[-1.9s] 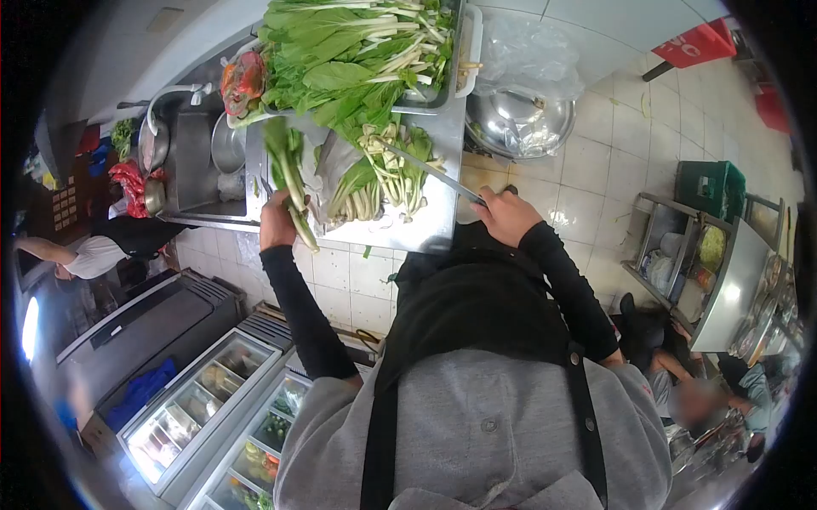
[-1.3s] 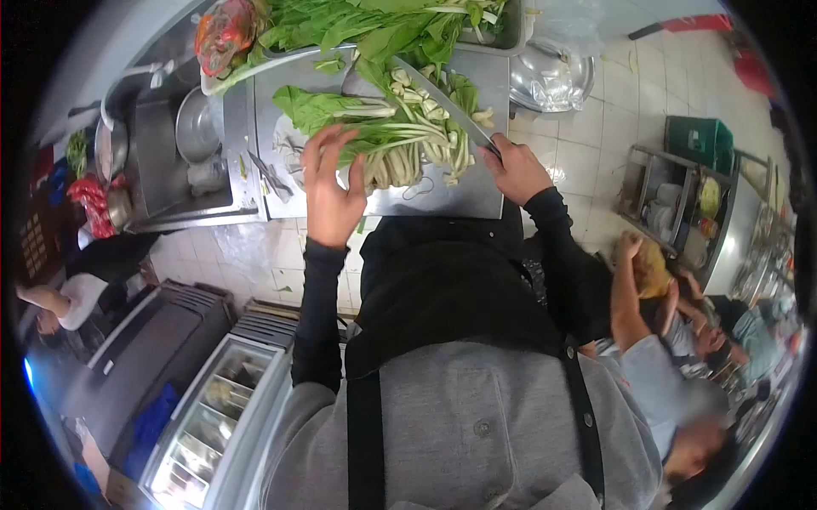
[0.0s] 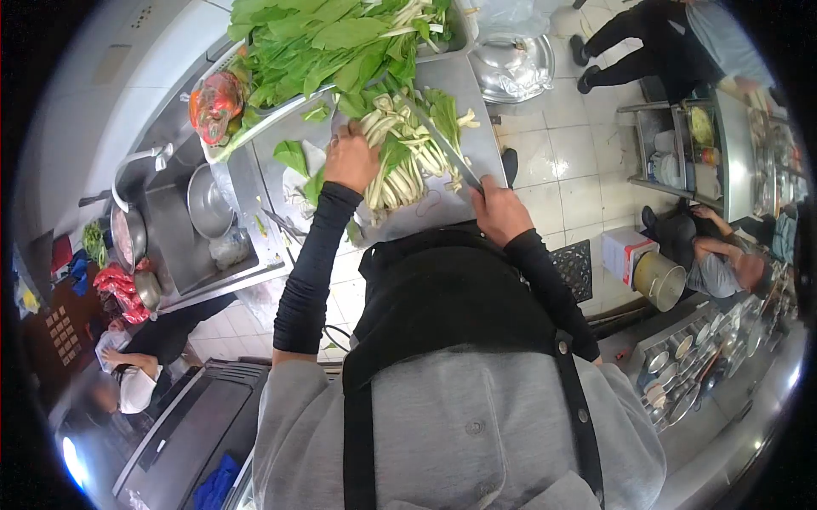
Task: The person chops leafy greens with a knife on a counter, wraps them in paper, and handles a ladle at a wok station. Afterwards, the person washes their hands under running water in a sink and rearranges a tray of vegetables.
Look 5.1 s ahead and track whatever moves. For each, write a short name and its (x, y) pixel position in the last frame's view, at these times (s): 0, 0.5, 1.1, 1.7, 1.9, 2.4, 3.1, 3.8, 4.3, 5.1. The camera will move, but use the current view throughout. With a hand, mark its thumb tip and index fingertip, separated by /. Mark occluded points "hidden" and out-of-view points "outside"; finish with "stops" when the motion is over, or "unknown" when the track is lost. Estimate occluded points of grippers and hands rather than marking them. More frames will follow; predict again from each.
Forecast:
long kitchen knife: (446, 147) (430, 144) (399, 139) (392, 132) (404, 137) (416, 146) (486, 141) (475, 144) (450, 160) (431, 138)
small bunch of leafy greens: (364, 135) (360, 152) (356, 154) (293, 143) (247, 60) outside hidden hidden hidden hidden
thin bunch of leafy greens: hidden hidden hidden hidden hidden (382, 175) (360, 178) (270, 172) (365, 155) (365, 147)
left hand: (376, 151)/(353, 122) (376, 156)/(360, 126) (370, 156)/(364, 141) (307, 147)/(290, 119) (269, 63)/(256, 23) outside (377, 187)/(358, 166) (225, 172)/(206, 146) (379, 164)/(378, 137) (384, 147)/(384, 137)
right hand: (472, 191)/(486, 190) (462, 188)/(477, 187) (433, 175)/(446, 174) (428, 171)/(444, 170) (437, 173)/(454, 172) (451, 188)/(464, 182) (507, 187)/(523, 193) (499, 194)/(513, 198) (480, 203)/(495, 204) (449, 179)/(461, 178)

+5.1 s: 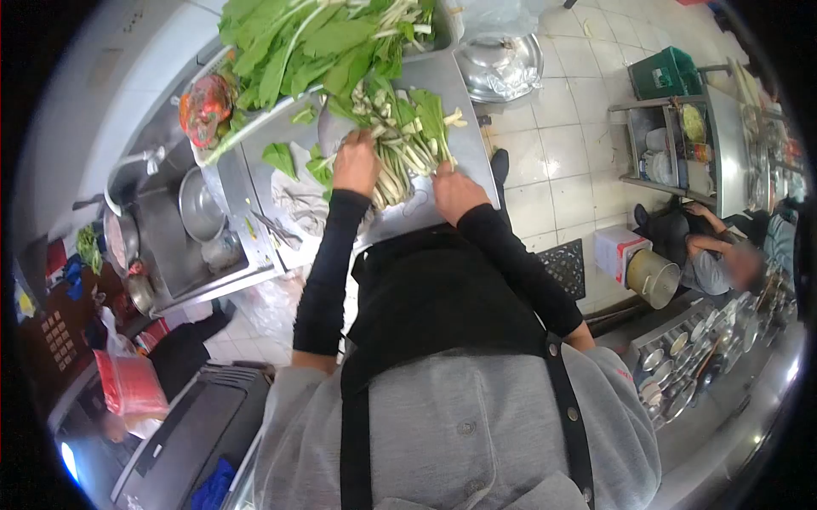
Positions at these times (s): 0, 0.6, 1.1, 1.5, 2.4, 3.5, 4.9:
long kitchen knife: (416, 138) (423, 146) (460, 131) (471, 133) (459, 156) (458, 157) (408, 146)
thin bunch of leafy greens: (351, 148) outside hidden hidden hidden hidden hidden
bunch of leafy greens: (428, 125) (428, 125) (428, 125) (422, 132) (241, 173) (298, 154) (333, 160)
left hand: (369, 147)/(369, 138) outside (402, 143)/(431, 113) (403, 168)/(425, 150) (217, 179)/(208, 137) (302, 163)/(296, 133) (364, 157)/(335, 129)
right hand: (434, 178)/(447, 178) (446, 181)/(460, 179) (484, 167)/(498, 171) (494, 174)/(509, 179) (481, 192)/(497, 193) (480, 199)/(495, 202) (442, 182)/(457, 177)

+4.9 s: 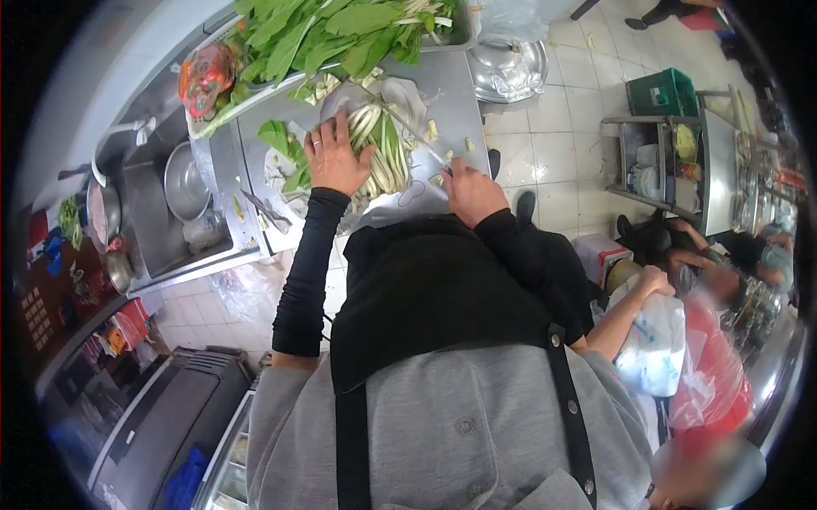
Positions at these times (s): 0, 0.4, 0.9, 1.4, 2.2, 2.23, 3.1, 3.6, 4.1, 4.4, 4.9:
long kitchen knife: (415, 135) (418, 129) (416, 130) (428, 134) (401, 143) (400, 143) (368, 123) (424, 129) (441, 140) (441, 138) (450, 134)
bunch of leafy greens: (334, 143) (331, 155) (328, 153) (336, 145) (328, 147) (327, 146) (329, 154) (318, 162) (249, 48) outside outside
left hand: (368, 142)/(342, 111) (366, 148)/(342, 119) (355, 158)/(341, 140) (361, 160)/(364, 140) (346, 151)/(343, 131) (346, 151)/(342, 130) (347, 158)/(341, 132) (335, 153)/(316, 129) (273, 20)/(243, 11) outside (316, 40)/outside
right hand: (445, 174)/(461, 171) (444, 175)/(460, 172) (445, 175)/(460, 176) (453, 176)/(469, 179) (435, 184)/(452, 181) (433, 184)/(450, 180) (400, 162)/(410, 160) (458, 177)/(472, 178) (467, 190)/(481, 191) (467, 188)/(483, 190) (474, 177)/(490, 182)

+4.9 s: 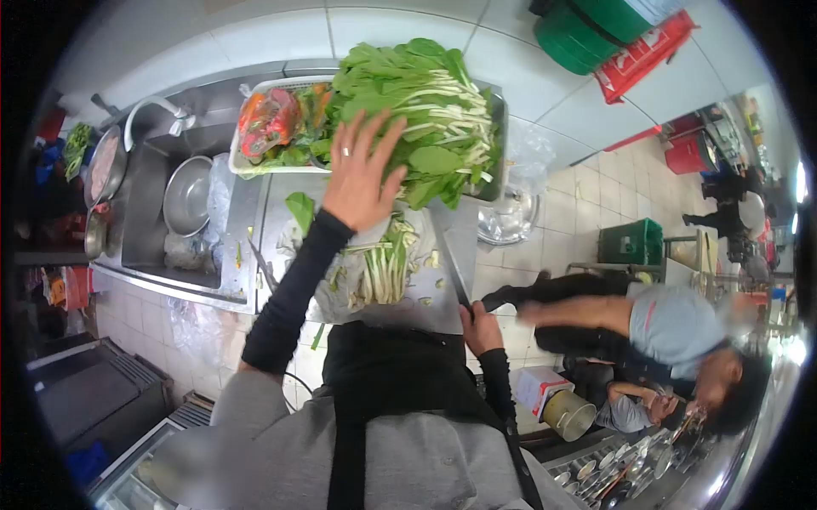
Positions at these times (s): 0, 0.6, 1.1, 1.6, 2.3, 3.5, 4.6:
long kitchen knife: (452, 269) (448, 244) (458, 253) (452, 267) (449, 270) (432, 267) (447, 271)
crumpled gray wrapping paper: (345, 270) (314, 250) (367, 280) (367, 280) (367, 280) (367, 280) (350, 249)
left hand: (402, 169)/(403, 121) (357, 245)/(366, 212) (354, 249)/(366, 236) (359, 246)/(368, 229) (331, 187)/(334, 181) (551, 456)/(567, 439) (326, 272)/(362, 261)
right hand: (462, 309)/(472, 315) (457, 277)/(471, 279) (469, 289)/(480, 292) (463, 303)/(473, 305) (461, 310)/(473, 313) (450, 310)/(462, 311) (461, 310)/(474, 311)

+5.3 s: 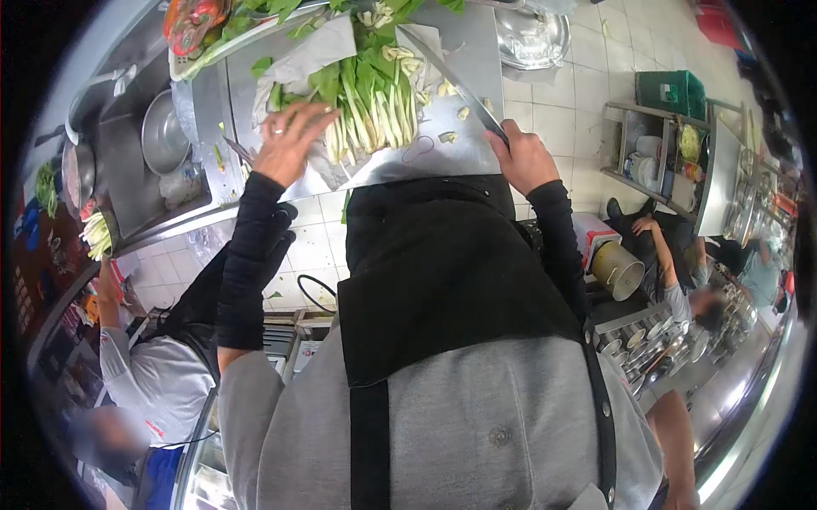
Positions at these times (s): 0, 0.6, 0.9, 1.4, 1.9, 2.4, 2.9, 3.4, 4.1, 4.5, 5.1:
long kitchen knife: (460, 87) (466, 91) (473, 92) (467, 94) (477, 90) (449, 82) (430, 68) (442, 72) (506, 93) (482, 92) (493, 95)
bunch of leafy greens: (342, 115) (348, 107) (352, 64) (364, 69) (373, 70) (369, 77) (353, 65) outside hidden hidden hidden
bunch of leafy greens: (373, 105) (373, 105) (373, 105) (373, 105) (373, 105) (373, 105) (373, 105) (373, 105) (373, 105) (373, 106) (340, 66)
crumpled gray wrapping paper: (301, 89) (323, 101) stops
left hand: (295, 145)/(331, 111) (334, 112)/(362, 98) (382, 73)/(370, 55) (404, 72)/(398, 44) (408, 78)/(402, 38) (395, 77)/(395, 53) (386, 62)/(377, 42) unknown
right hand: (489, 136)/(505, 137) (492, 137)/(510, 140) (490, 136)/(508, 140) (482, 138)/(496, 142) (490, 132)/(503, 137) (468, 136)/(475, 139) (442, 108)/(449, 112) (461, 122)/(474, 126) (504, 139)/(516, 148) (499, 137)/(514, 145) (501, 147)/(514, 158)

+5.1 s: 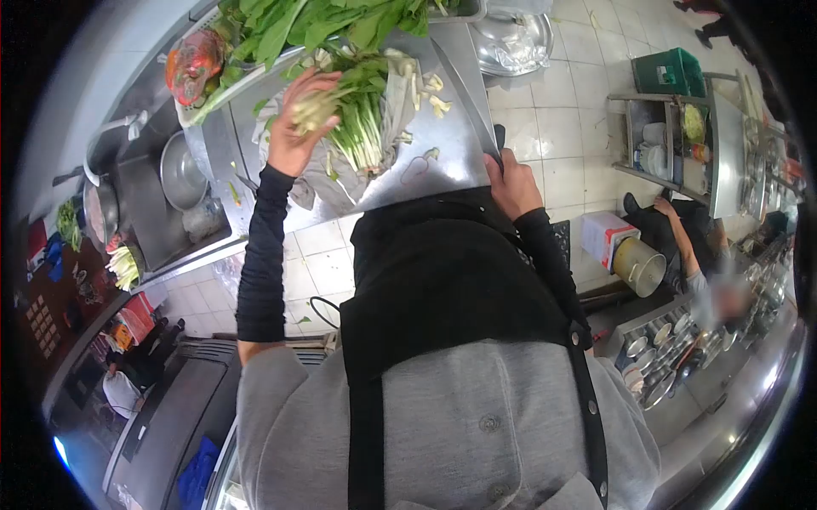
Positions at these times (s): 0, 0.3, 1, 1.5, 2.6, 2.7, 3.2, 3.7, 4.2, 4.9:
long kitchen knife: (472, 108) (463, 110) (441, 122) (409, 106) (411, 114) (415, 114) (446, 110) (441, 119) (460, 127) (444, 146)
bunch of leafy greens: (319, 107) (246, 118) (359, 114) (356, 122) outside outside hidden hidden hidden hidden
bunch of leafy greens: (363, 125) (363, 125) (363, 125) (363, 125) (363, 125) (363, 125) (363, 125) (352, 132) (350, 123) (326, 128)
left hand: (331, 120)/(338, 89) (274, 120)/(259, 79) (385, 121)/(377, 90) (383, 127)/(378, 101) outside outside (292, 90)/(301, 67) (353, 161)/(370, 129) (368, 160)/(375, 129) (358, 137)/(349, 119)
right hand: (487, 158)/(502, 166) (480, 158)/(494, 163) (469, 169)/(485, 170) (429, 140)/(439, 142) (443, 155)/(457, 155) (447, 154)/(461, 155) (473, 160)/(490, 163) (472, 167)/(489, 166) (495, 180)/(508, 177) (473, 190)/(485, 189)

